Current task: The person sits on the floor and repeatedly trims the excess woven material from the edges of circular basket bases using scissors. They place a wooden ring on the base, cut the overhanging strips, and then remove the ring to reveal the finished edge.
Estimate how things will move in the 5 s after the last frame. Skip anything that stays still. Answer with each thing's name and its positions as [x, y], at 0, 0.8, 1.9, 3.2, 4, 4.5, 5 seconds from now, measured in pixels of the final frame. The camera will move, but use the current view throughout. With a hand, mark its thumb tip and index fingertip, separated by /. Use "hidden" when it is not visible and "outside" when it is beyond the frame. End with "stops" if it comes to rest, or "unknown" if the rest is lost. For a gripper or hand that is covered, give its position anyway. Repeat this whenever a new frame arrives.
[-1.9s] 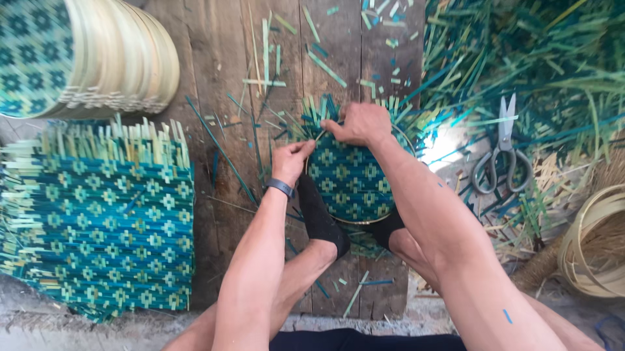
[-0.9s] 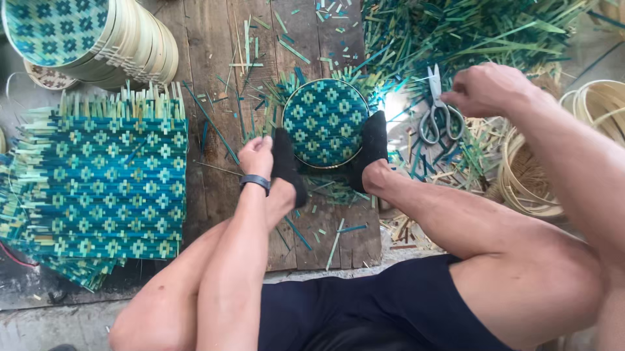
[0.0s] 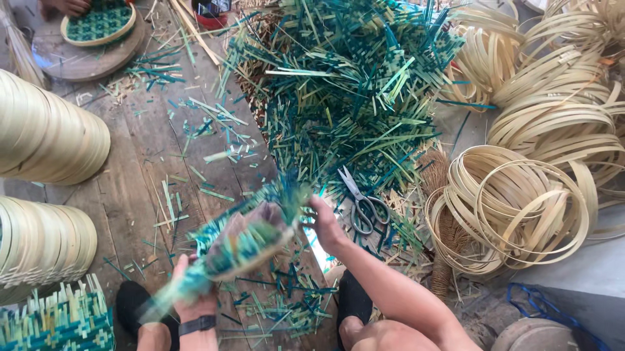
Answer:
round teal woven basket base with bamboo rim: [239, 249] [273, 262] [285, 262] [273, 255] [280, 262] [280, 264] [278, 268]
round wooden mold disc: [249, 226] [275, 263] [286, 260] [271, 252] [280, 259] stops
large metal scissors: [362, 203] [362, 203] [362, 203] [362, 255] [326, 233] [327, 229] [325, 226]
left hand: [182, 259]/[193, 258] [215, 278]/[198, 279] [196, 274]/[179, 269] [291, 245]/[244, 238] [300, 259]/[256, 244] [300, 268]/[260, 244] [297, 276]/[268, 241]
right hand: [316, 199]/[304, 200] [264, 293]/[261, 236] [268, 281]/[259, 236] [357, 272]/[369, 254] [335, 237]/[344, 227] [341, 230]/[346, 222] [328, 234]/[341, 217]

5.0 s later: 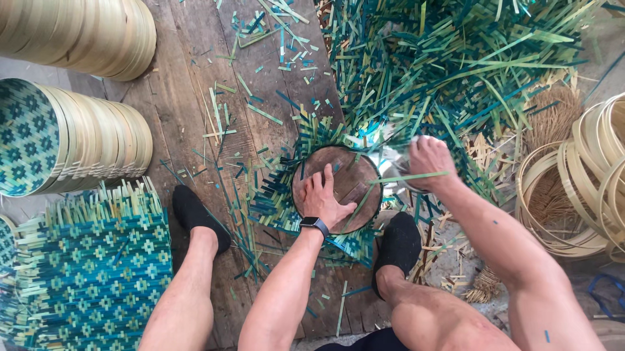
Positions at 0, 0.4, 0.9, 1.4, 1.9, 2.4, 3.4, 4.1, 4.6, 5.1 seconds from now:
round wooden mold disc: [337, 189] [336, 191] [330, 194] [332, 193] [333, 198] [333, 196] [332, 195] [329, 199] stops
large metal scissors: [395, 156] [392, 156] [384, 160] [377, 156] [363, 158] [367, 155] [366, 157] [386, 159] [388, 159] [374, 160]
bunch of teal woven offcut strips: hidden hidden hidden hidden hidden [380, 143] [402, 183] [403, 179] [402, 180] [388, 176]
left hand: [353, 205]/[329, 163] [344, 214]/[336, 166] [356, 206]/[325, 167] [348, 219]/[337, 170] [338, 228]/[347, 178] [356, 202]/[308, 179] [343, 220]/[323, 169] [331, 229]/[334, 175] [349, 217]/[321, 175] [342, 226]/[329, 176]
right hand: [398, 166]/[419, 150] [405, 159]/[413, 158] [404, 159]/[413, 149] [399, 164]/[404, 151] [386, 161]/[389, 146] [391, 164]/[392, 145] [406, 159]/[404, 150] [406, 169]/[409, 159] [410, 170]/[408, 158] [398, 167]/[396, 155]

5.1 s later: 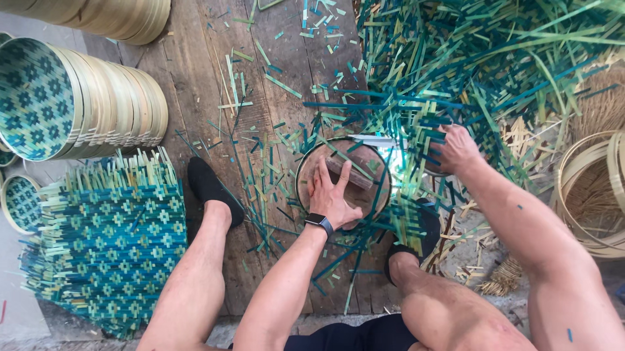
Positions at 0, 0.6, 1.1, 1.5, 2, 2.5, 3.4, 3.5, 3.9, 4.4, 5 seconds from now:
round teal woven basket base with bamboo rim: [344, 183] [342, 186] [339, 187] [328, 175] [328, 183] [349, 190] [350, 189] [346, 189] [351, 185] [353, 173] [353, 161]
round wooden mold disc: [344, 183] [343, 186] [339, 187] [327, 175] [327, 183] [349, 190] [350, 189] [347, 188] [353, 185] [354, 172] [362, 164]
large metal scissors: [398, 143] [383, 144] [406, 117] [527, 150] [457, 97] [450, 132] [442, 143] stops
bunch of teal woven offcut strips: [412, 161] [406, 131] [416, 111] [475, 102] [449, 44] hidden hidden hidden hidden hidden hidden
left hand: [358, 210]/[349, 158] [347, 217]/[363, 170] [339, 208]/[365, 179] [331, 177]/[324, 160] [327, 176]/[316, 163] [348, 149]/[344, 137] [306, 181]/[303, 183] [304, 184]/[302, 186] [314, 200]/[317, 209] [331, 206]/[337, 211] [335, 208]/[321, 200]
right hand: [424, 151]/[423, 139] [413, 156]/[416, 142] [441, 137]/[446, 124] [506, 163]/[524, 175] [447, 101]/[474, 99] [417, 169]/[429, 156] [412, 174]/[418, 166] [424, 161]/[438, 150] [397, 190]/[401, 183] [396, 185]/[397, 186] [377, 173]/[391, 162]

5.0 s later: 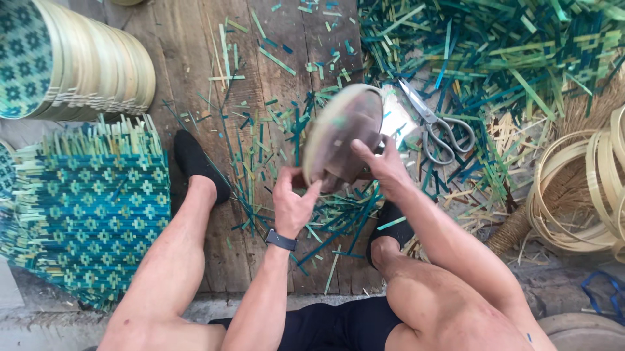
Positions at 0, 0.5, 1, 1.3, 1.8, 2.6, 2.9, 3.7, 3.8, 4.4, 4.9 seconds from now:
round teal woven basket base with bamboo rim: [339, 135] [333, 113] [309, 125] [310, 144] outside stops
round wooden mold disc: [347, 138] [340, 124] [395, 159] [423, 157] [386, 175] [323, 141] [323, 141] hidden hidden hidden hidden
square teal woven mat: [93, 205] [93, 205] [93, 205] [93, 205] [93, 205] [60, 227] outside [318, 143] [320, 139] [319, 133] [328, 130]
left hand: [318, 182]/[305, 174] [303, 159]/[291, 142] [271, 155]/[275, 150] [285, 180]/[294, 185] [322, 145]/[328, 153] [155, 206]/[134, 202] [16, 224]/[15, 214] [268, 157]/[262, 153] [268, 153]/[264, 148] [269, 144]/[253, 137] [258, 128]/[231, 114]
right hand: [362, 148]/[375, 139] [365, 140]/[348, 139] [413, 136]/[389, 130] [455, 143]/[426, 125] [419, 160]/[391, 145] [381, 164]/[377, 164] [387, 157]/[380, 157] [374, 147]/[371, 144] [375, 148]/[372, 144] outside outside

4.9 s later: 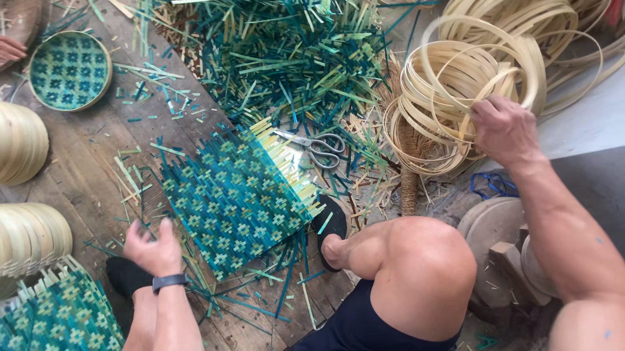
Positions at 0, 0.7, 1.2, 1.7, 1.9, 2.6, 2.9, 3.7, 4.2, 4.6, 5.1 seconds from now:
thin bamboo hoop: [480, 70] [216, 189] [221, 211] [256, 255] [268, 258] [198, 203] [226, 215] [223, 208] [219, 192] [232, 198] [229, 199]
left hand: [168, 217]/[140, 218] [120, 203]/[148, 206] [158, 215]/[179, 202] [156, 203]/[196, 241] [159, 203]/[204, 238] [120, 216]/[135, 236] [134, 213]/[163, 220] [136, 201]/[148, 220] [164, 212]/[169, 215] [193, 222]/[189, 220] [188, 221]/[185, 219]
right hand: [472, 114]/[471, 115] [236, 109]/[247, 133] [215, 175]/[203, 146] [199, 239]/[195, 237] [198, 237]/[198, 235] [227, 126]/[223, 150] [234, 146]/[249, 168] [249, 141]/[263, 162] [260, 166]/[261, 158] [263, 170]/[266, 164] [262, 168]/[264, 165]

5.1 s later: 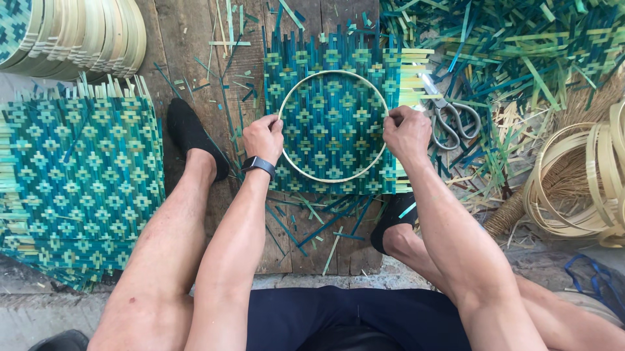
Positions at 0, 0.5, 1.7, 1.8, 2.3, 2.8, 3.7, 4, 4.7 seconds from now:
thin bamboo hoop: [333, 126] [333, 124] [334, 131] [333, 130] [332, 138] [333, 144] [338, 132] [329, 136] [322, 147]
left hand: [280, 121]/[278, 116] [282, 122]/[277, 113] [285, 130]/[276, 128] [286, 131]/[276, 128] [285, 135]/[280, 132] [316, 87]/[312, 81] [327, 70]/[321, 68] [323, 80]/[321, 74] [314, 96]/[312, 98]
right hand: [390, 117]/[391, 113] [388, 117]/[390, 116] [386, 115]/[391, 110] [385, 113]/[389, 109] [385, 123]/[389, 117] [323, 196]/[307, 159] [313, 178]/[313, 151] [323, 143]/[326, 121] [348, 98]/[358, 101]

